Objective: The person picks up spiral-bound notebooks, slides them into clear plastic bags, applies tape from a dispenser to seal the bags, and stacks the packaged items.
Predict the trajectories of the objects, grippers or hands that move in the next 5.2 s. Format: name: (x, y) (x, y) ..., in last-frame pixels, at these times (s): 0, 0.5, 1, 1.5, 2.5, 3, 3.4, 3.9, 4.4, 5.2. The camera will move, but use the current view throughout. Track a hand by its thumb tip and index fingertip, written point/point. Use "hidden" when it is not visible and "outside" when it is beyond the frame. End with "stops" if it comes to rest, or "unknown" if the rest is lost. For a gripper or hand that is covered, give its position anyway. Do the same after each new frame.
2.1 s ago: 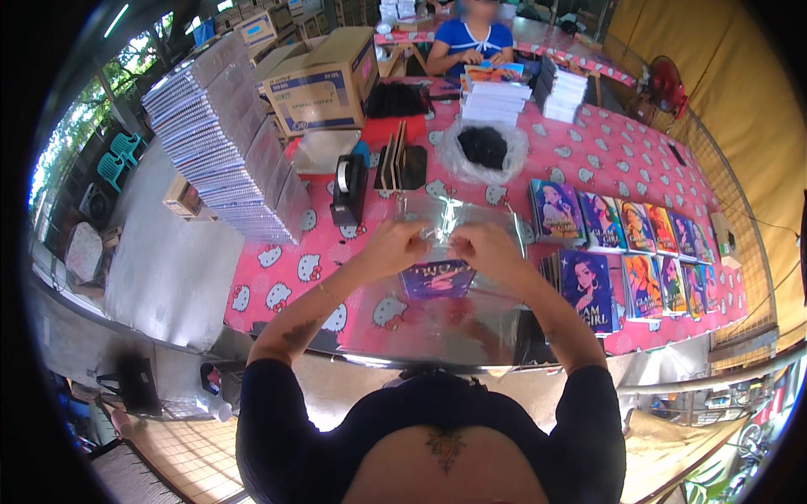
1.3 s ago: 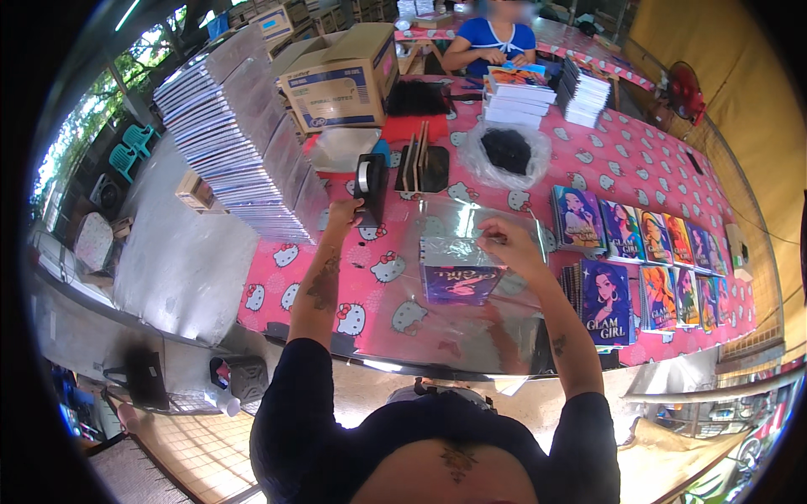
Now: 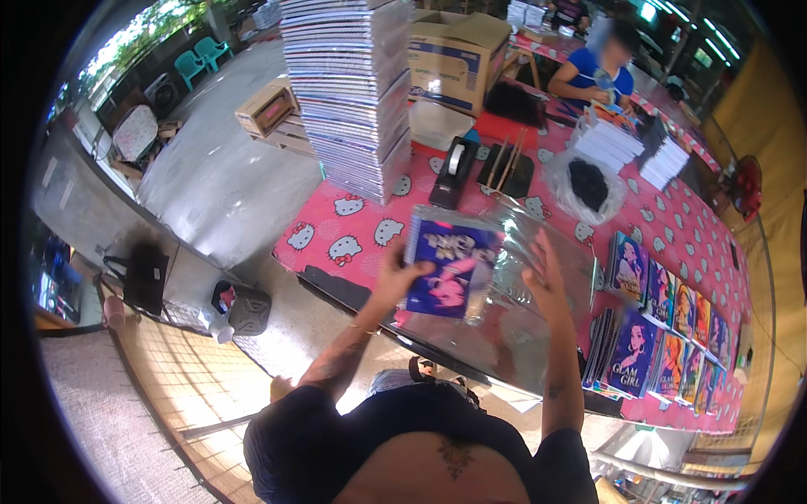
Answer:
plastic-wrapped pack of purple notebooks: (450, 268) (324, 209) (338, 207) stops
stack of Glam Girl spiral notebooks: (627, 352) (627, 352) (626, 353) (638, 358) (377, 254) (375, 246) (388, 244) (398, 249) (502, 293) (517, 290)
left hand: (432, 266)/(417, 240) (307, 216)/(294, 224) (611, 348)/(602, 329) (601, 350)/(607, 330) (363, 276)/(349, 240) (367, 249)/(337, 201) (403, 274)/(384, 214) (389, 265)/(383, 205) (492, 277)/(481, 277) (441, 333)/(442, 325)
right hand: (528, 271)/(544, 237) (645, 337)/(659, 328) (640, 349)/(633, 351) (658, 359)/(650, 349) (384, 269)/(406, 224) (387, 265)/(407, 224) (383, 272)/(401, 229) (397, 259)/(424, 209) (529, 322)/(527, 316) (509, 372)/(510, 367)

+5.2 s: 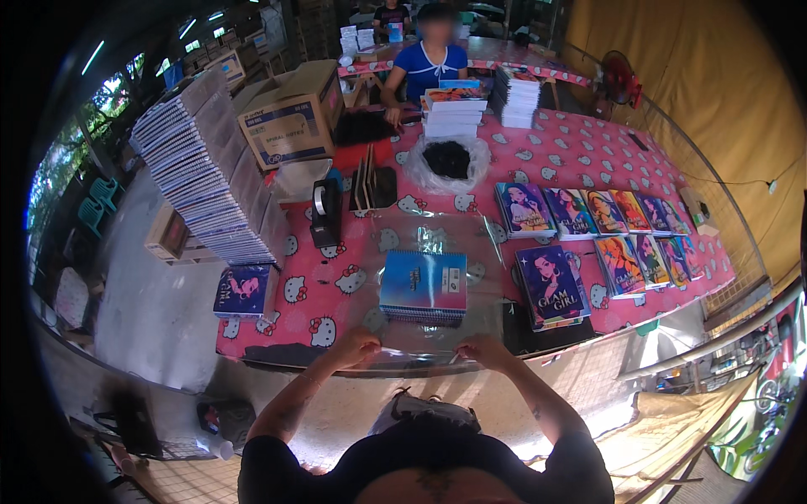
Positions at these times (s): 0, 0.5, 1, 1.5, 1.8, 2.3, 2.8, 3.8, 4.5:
clear plastic wrapping sheet: (425, 290) (424, 289) (427, 289) (427, 287) (426, 286) (422, 281) (434, 274) (432, 273) (426, 274)
left hand: (380, 352)/(377, 345) (381, 342)/(380, 336) (387, 341)/(381, 334) (371, 275)/(374, 276) (380, 275)/(381, 278) (360, 265)/(360, 266) (428, 232)/(429, 227) (434, 230)/(439, 221) (433, 285)/(433, 278)
right hand: (459, 355)/(458, 351) (450, 340)/(454, 337) (463, 350)/(465, 335) (495, 285)/(491, 286) (477, 285)/(472, 288) (487, 278)/(497, 267) (422, 319)/(428, 295) (424, 324)/(425, 298) (417, 320)/(424, 291)

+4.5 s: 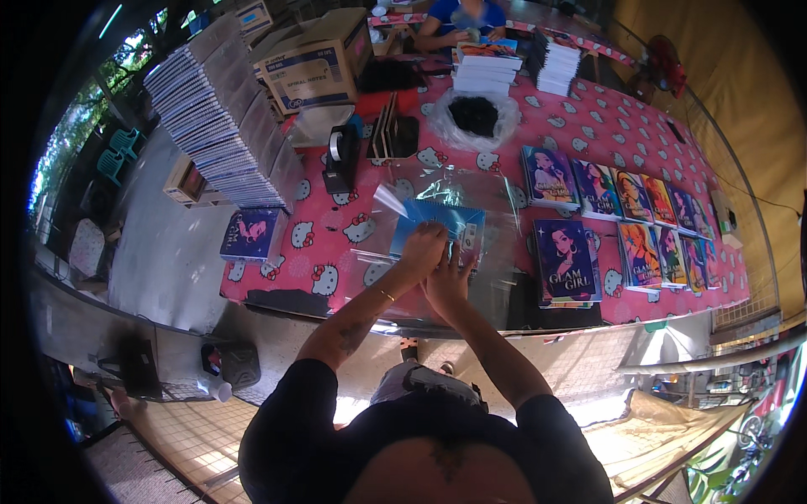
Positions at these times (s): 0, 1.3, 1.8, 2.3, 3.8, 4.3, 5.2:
stack of Glam Girl spiral notebooks: (439, 232) (439, 232) (439, 232) (439, 232) (421, 217) (403, 216) (427, 216)
clear plastic wrapping sheet: (438, 229) (439, 230) (442, 234) (444, 233) (421, 204) (400, 201) (427, 191)
left hand: (443, 242)/(444, 234) (338, 222)/(340, 212) (331, 170)/(332, 169) (410, 212)/(411, 216) (330, 178)/(323, 171) (327, 172)/(329, 171) (390, 171)/(394, 165)
right hand: (422, 276)/(432, 247) (451, 273)/(453, 252) (454, 275)/(457, 258) (452, 275)/(455, 254) (454, 209)/(448, 181) (392, 207)/(392, 177) (465, 202)/(474, 162)

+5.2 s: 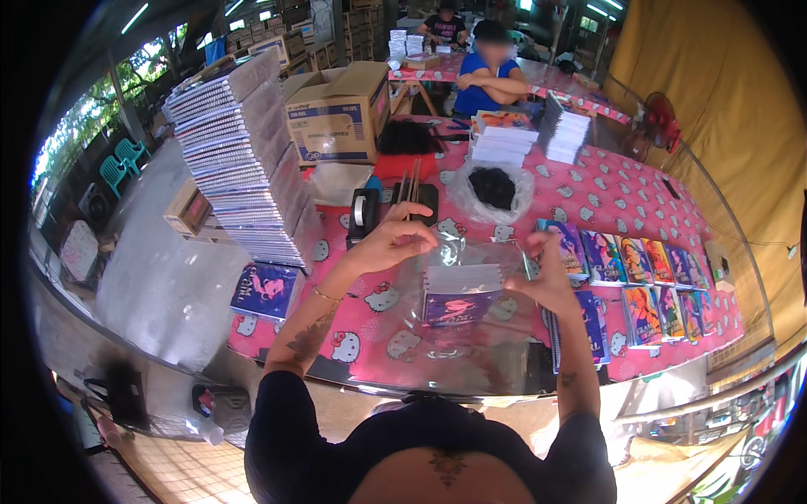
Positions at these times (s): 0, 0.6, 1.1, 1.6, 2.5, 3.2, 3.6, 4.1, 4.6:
stack of Glam Girl spiral notebooks: (463, 297) (459, 301) (464, 300) (455, 299) (462, 302) (456, 299) (451, 296) (453, 300) (445, 299)
clear plastic wrapping sheet: (465, 275) (461, 279) (463, 280) (455, 280) (463, 287) (457, 284) (451, 284) (452, 288) (446, 286)
left hand: (429, 252)/(433, 247) (469, 252)/(455, 209) (465, 245)/(459, 227) (448, 272)/(447, 248) (447, 297)/(449, 268) (450, 274)/(444, 262) (353, 238)/(343, 232) (335, 257)/(331, 257) (441, 271)/(442, 278)
right hand: (500, 285)/(509, 248) (478, 288)/(470, 265) (468, 258)/(458, 249) (462, 259)/(456, 255) (476, 300)/(469, 269) (468, 276)/(465, 261) (462, 269)/(462, 258) (467, 271)/(465, 261) (462, 266)/(460, 248)

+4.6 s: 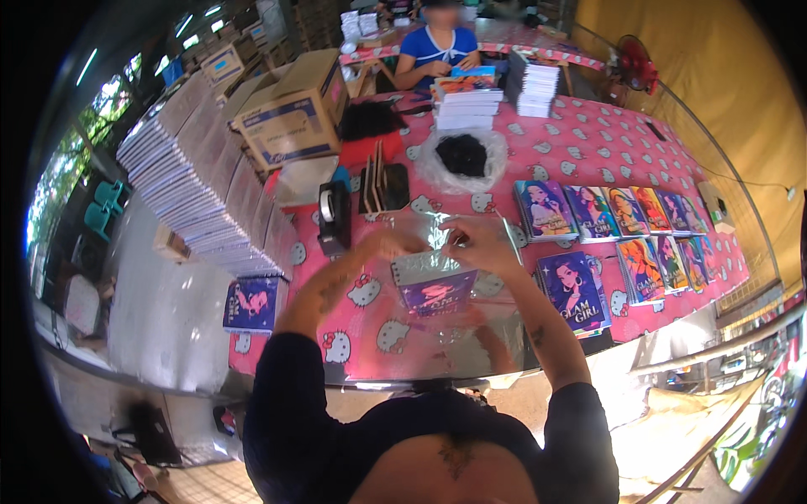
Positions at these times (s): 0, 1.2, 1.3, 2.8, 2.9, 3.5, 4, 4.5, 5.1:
stack of Glam Girl spiral notebooks: (434, 282) (458, 288) (456, 288) (443, 295) (444, 294) (446, 294) (448, 295) (451, 288) (447, 296)
clear plastic wrapping sheet: (434, 268) (456, 269) (454, 269) (443, 277) (445, 276) (445, 276) (446, 278) (449, 271) (446, 283)
left hand: (427, 253)/(430, 260) (397, 250)/(398, 234) (381, 240)/(383, 227) (447, 262)/(450, 257) (455, 261)/(459, 255) (430, 254)/(431, 247) (453, 270)/(455, 231) (431, 259)/(437, 244) (436, 279)/(430, 257)
right hand: (446, 247)/(442, 228) (496, 249)/(490, 232) (503, 239)/(496, 226) (472, 308)/(456, 280) (468, 308)/(450, 282) (467, 308)/(451, 287) (462, 260)/(454, 243) (460, 245)/(449, 221) (456, 279)/(457, 263)

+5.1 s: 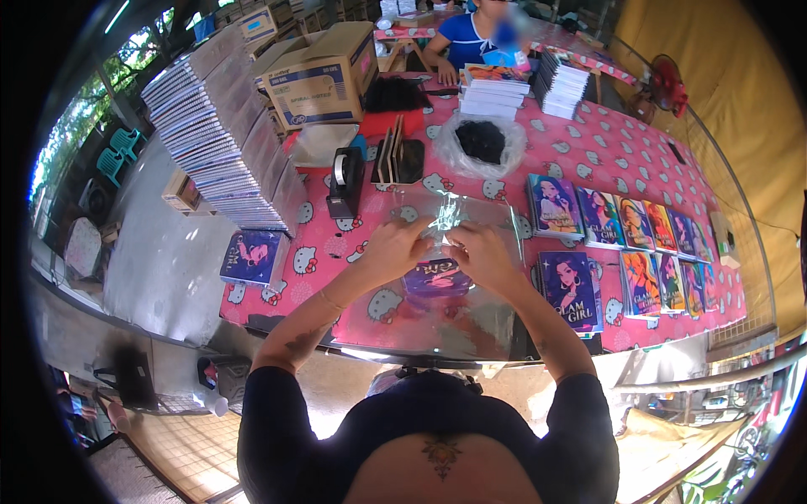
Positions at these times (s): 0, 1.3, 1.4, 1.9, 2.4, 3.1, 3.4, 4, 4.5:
stack of Glam Girl spiral notebooks: (438, 268) (439, 259) (436, 259) (442, 258) (302, 270) (239, 254) (258, 251) stops
stack of Glam Girl spiral notebooks: (569, 291) (569, 291) (569, 291) (569, 291) (569, 291) (569, 291) (566, 292) (614, 320) (604, 311)
clear plastic wrapping sheet: (438, 256) (439, 247) (437, 247) (442, 247) (301, 268) (239, 254) (258, 251) stops
left hand: (429, 252)/(426, 229) (339, 194)/(334, 195) (380, 196)/(374, 194) (410, 225)/(421, 215) (285, 278)/(272, 267) (221, 264)/(213, 288) (481, 259)/(481, 253) (571, 348)/(605, 328) (567, 316)/(566, 279)
right hand: (449, 253)/(452, 238) (458, 231)/(456, 215) (454, 231)/(452, 215) (472, 239)/(482, 204) (441, 235)/(441, 210) (593, 287)/(603, 275) (588, 286)/(585, 292) (624, 312)/(607, 310) (611, 327)/(624, 300)

